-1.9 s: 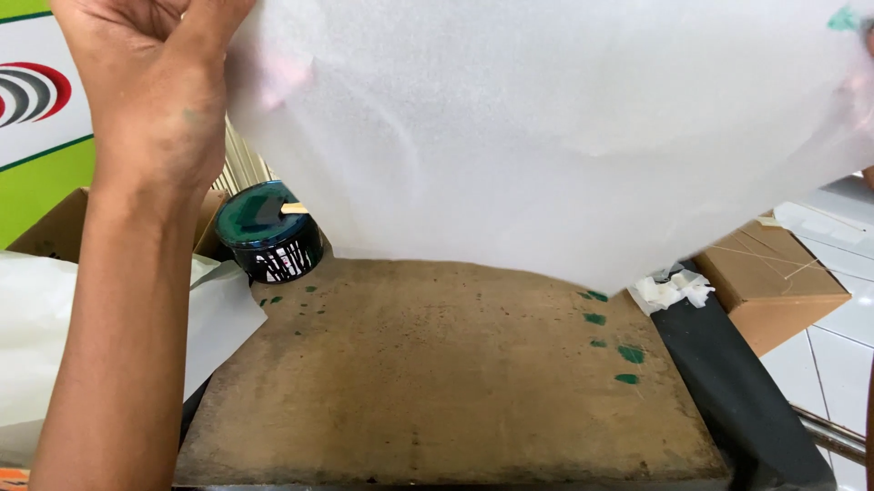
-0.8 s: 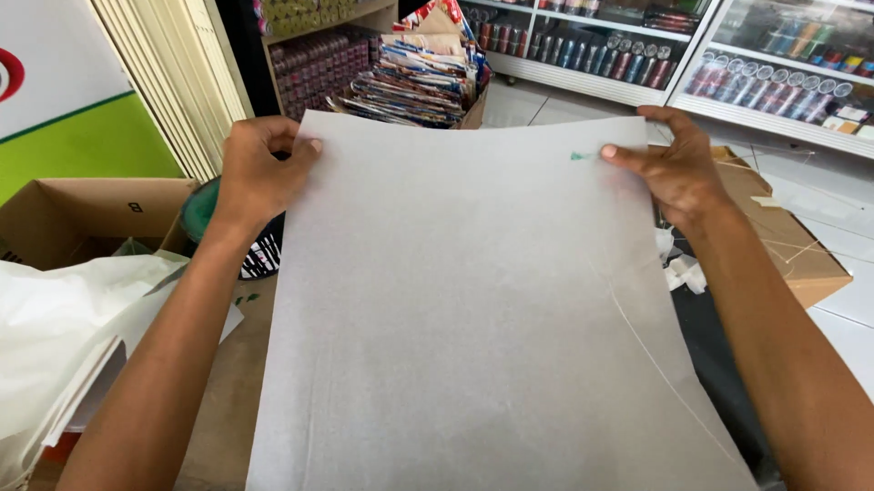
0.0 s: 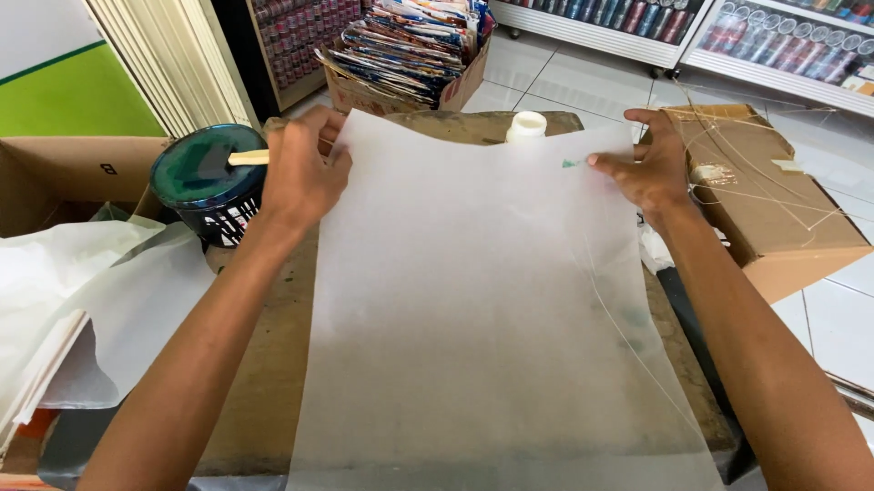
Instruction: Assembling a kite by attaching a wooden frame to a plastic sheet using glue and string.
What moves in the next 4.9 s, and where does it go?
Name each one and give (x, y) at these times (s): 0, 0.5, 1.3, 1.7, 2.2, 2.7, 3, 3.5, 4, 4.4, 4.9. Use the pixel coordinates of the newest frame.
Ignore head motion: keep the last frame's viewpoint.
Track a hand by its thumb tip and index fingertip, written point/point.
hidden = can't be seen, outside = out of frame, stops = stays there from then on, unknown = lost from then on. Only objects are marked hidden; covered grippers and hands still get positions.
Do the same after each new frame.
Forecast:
translucent white plastic sheet: (485, 314) (481, 332) (457, 311) (437, 311) (433, 318) (433, 321) (433, 318) (436, 319) (433, 311) (437, 308) (438, 303)
left hand: (347, 152)/(351, 132) (385, 197)/(392, 189) (386, 232)/(371, 213) (397, 246)/(373, 215) (408, 261)/(380, 216) (426, 271)/(393, 217) (443, 280)/(413, 221) (454, 285)/(427, 224) (454, 284)/(430, 221) (458, 280)/(432, 217) (459, 267)/(427, 210)
right hand: (598, 158)/(633, 114) (575, 187)/(600, 138) (542, 183)/(577, 155) (534, 182)/(568, 153) (533, 178)/(568, 149) (562, 188)/(592, 151) (573, 193)/(585, 149) (539, 176)/(560, 130) (518, 163)/(566, 109) (542, 160)/(572, 119) (481, 228)/(496, 171)

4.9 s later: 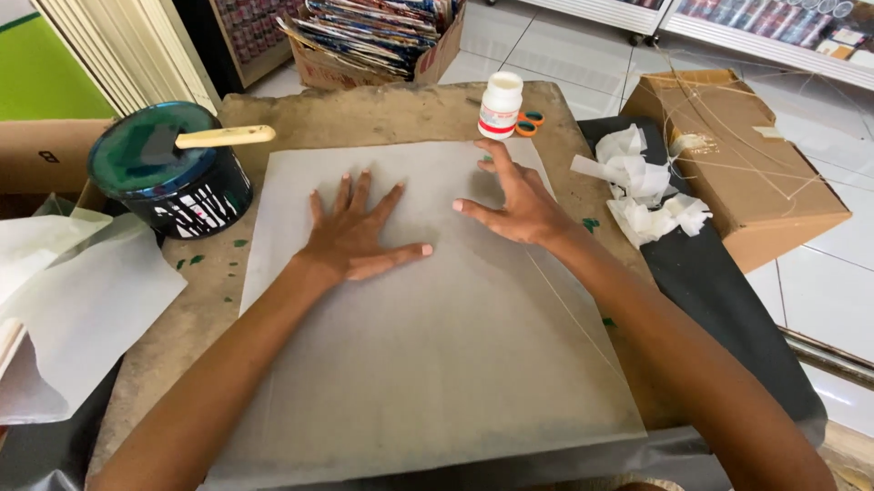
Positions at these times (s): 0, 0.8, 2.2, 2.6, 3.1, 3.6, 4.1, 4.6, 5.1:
left hand: (437, 248)/(401, 188) (412, 246)/(375, 185) (411, 242)/(375, 181) (410, 236)/(373, 177) (402, 233)/(366, 173) (403, 235)/(369, 178) (376, 230)/(346, 178) stops
right hand: (458, 206)/(473, 144) (454, 223)/(467, 166) (462, 198)/(477, 147) (459, 191)/(476, 143) (459, 190)/(475, 143) (444, 204)/(463, 156) (445, 206)/(462, 163) (445, 207)/(464, 161) (446, 205)/(465, 156)

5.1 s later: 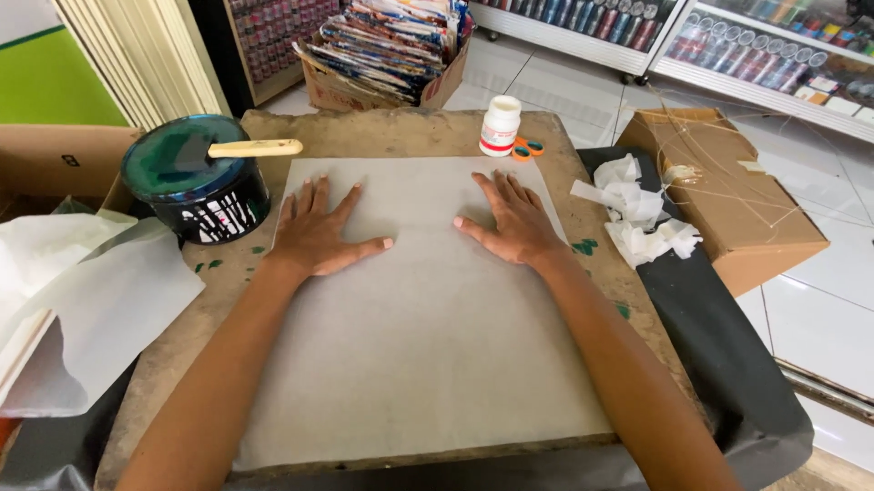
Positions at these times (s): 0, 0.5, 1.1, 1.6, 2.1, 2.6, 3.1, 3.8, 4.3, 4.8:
left hand: (391, 244)/(358, 190) (387, 242)/(362, 194) (382, 276)/(364, 207) (370, 298)/(361, 214) (383, 270)/(362, 213) (385, 258)/(363, 213) stops
right hand: (456, 220)/(474, 176) (456, 221)/(471, 176) (458, 222)/(472, 175) (461, 217)/(472, 172) (468, 218)/(477, 172) (479, 207)/(487, 189) (485, 202)/(493, 194) (501, 184)/(505, 195) (505, 190)/(514, 184) (511, 187)/(513, 184)

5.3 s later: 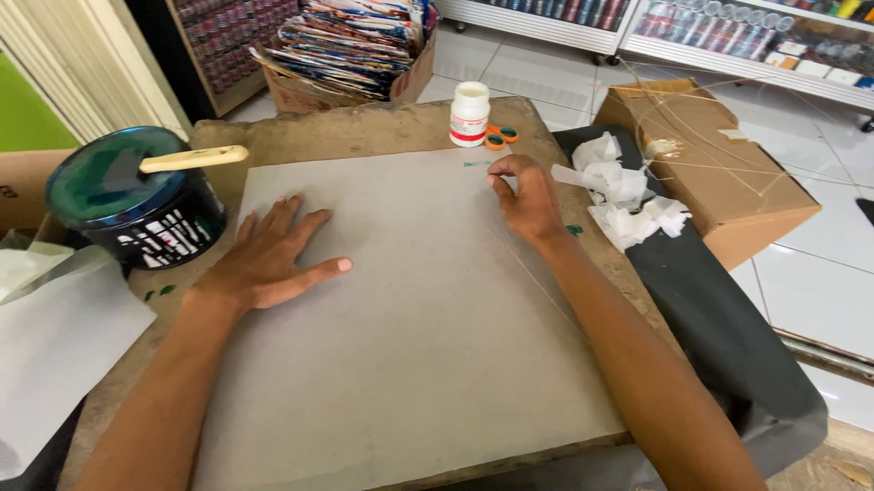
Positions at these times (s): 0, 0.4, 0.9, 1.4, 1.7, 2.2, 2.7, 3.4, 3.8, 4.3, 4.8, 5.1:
wooden kite frame with string: (707, 134) (707, 134) (707, 134) (707, 134) (707, 134) (707, 134) (717, 134) (710, 104) (692, 44) (671, 15) (666, 12) outside
left hand: (352, 262)/(328, 216) (350, 265)/(325, 213) (352, 264)/(318, 210) (367, 264)/(348, 198) (433, 256)/(433, 205) (564, 228)/(572, 213) (634, 180)/(656, 154) (638, 169)/(641, 156) (602, 174)/(596, 156) (571, 170)/(571, 150) (560, 164)/(562, 143) (553, 158)/(553, 135)
right hand: (492, 177)/(490, 173) (462, 194)/(467, 170) (461, 205)/(465, 177) (559, 215)/(557, 195) (587, 230)/(597, 217) (626, 242)/(618, 233) (638, 226)/(625, 231) (621, 229)/(610, 229) (619, 237)/(614, 227) (614, 224)/(615, 236) (620, 221)/(622, 234) (622, 225)/(612, 226)

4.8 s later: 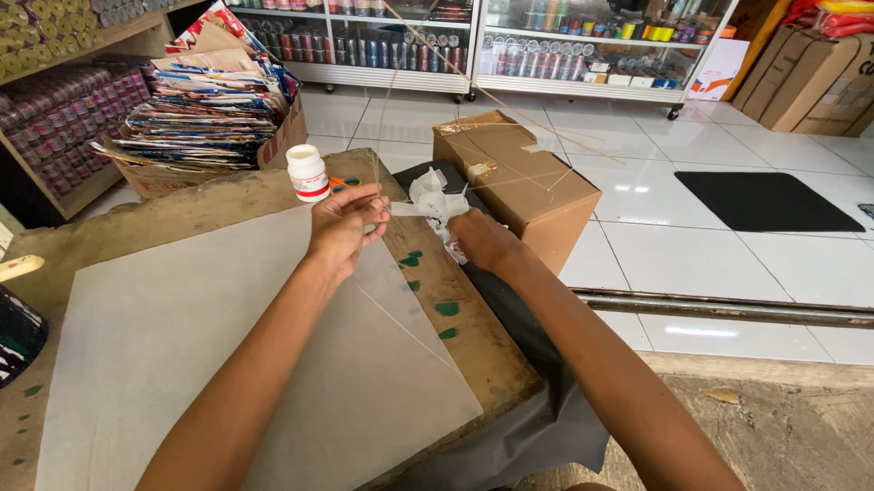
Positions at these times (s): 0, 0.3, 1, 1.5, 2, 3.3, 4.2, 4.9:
wooden kite frame with string: (451, 65) (433, 54) (411, 49) (401, 54) (429, 52) (547, 6) outside outside
left hand: (380, 204)/(378, 186) (371, 200)/(368, 181) (357, 192)/(354, 175) (373, 194)/(367, 178) (387, 175)/(380, 163) (466, 181)/(454, 177) (462, 173)/(452, 170) (350, 105)/(342, 90)
right hand: (456, 238)/(461, 249) (455, 242)/(449, 244) (510, 179)/(507, 174) (484, 184)/(497, 172) (514, 147)/(506, 140) (515, 103)/(526, 88) (450, 113)/(451, 92) (367, 158)/(359, 135)

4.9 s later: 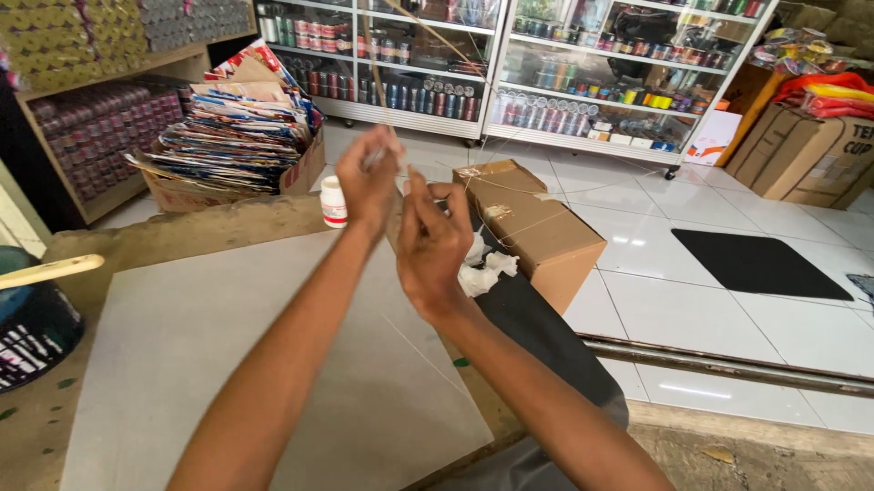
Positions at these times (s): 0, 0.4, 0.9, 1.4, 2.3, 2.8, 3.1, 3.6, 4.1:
wooden kite frame with string: (423, 41) (257, 53) (149, 108) (150, 129) (221, 194) (213, 193) stops
left hand: (393, 145)/(388, 132) (309, 90)/(306, 61) (207, 119)/(223, 102) (193, 162)/(211, 144) (236, 208)/(213, 146) (226, 201)/(202, 136) (228, 208)/(206, 142) (223, 205)/(210, 147) (214, 204)/(210, 148)
right hand: (415, 194)/(412, 174) (311, 262)/(296, 243) (174, 339)/(180, 294) (280, 248)/(270, 229) (268, 282)/(263, 263) (268, 301)/(258, 285) (264, 313)/(256, 290) stops

